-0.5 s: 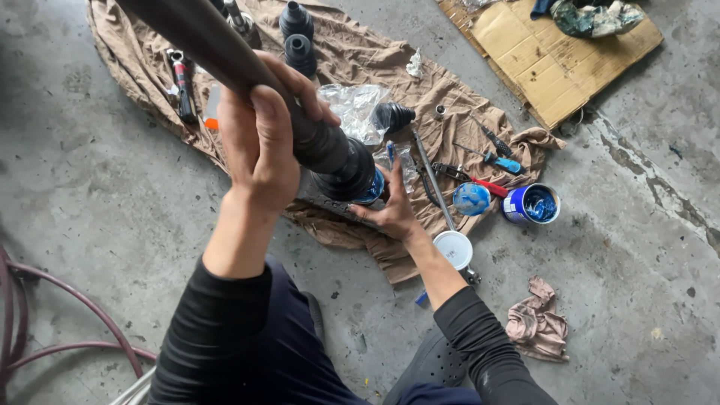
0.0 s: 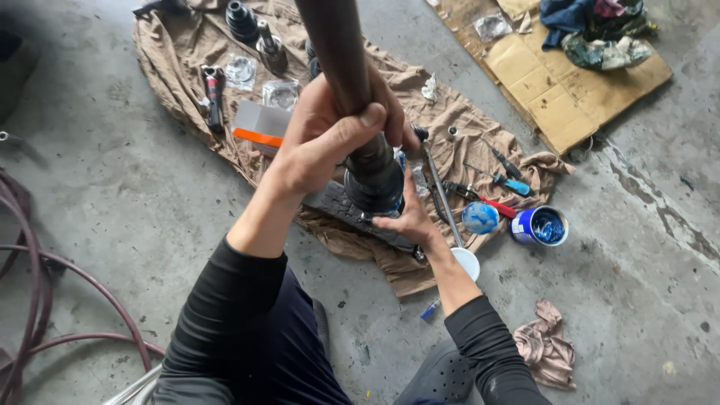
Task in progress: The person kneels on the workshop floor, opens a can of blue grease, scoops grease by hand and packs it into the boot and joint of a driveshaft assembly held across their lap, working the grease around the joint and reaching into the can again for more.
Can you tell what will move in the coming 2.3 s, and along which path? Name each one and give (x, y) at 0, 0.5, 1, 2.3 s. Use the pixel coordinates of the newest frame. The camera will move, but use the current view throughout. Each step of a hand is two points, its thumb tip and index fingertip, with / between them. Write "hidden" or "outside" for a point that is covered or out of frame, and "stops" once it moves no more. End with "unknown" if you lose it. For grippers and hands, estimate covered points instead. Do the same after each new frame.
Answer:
dark driveshaft with rubber boot and joint: (369, 152) (350, 163) (358, 152) (405, 105)
left hand: (376, 115)/(382, 108) (353, 81)/(341, 111) (359, 54)/(348, 101) (434, 89)/(406, 93)
right hand: (372, 222)/(401, 153) (368, 231)/(386, 161) (377, 240)/(394, 185) (361, 250)/(378, 210)

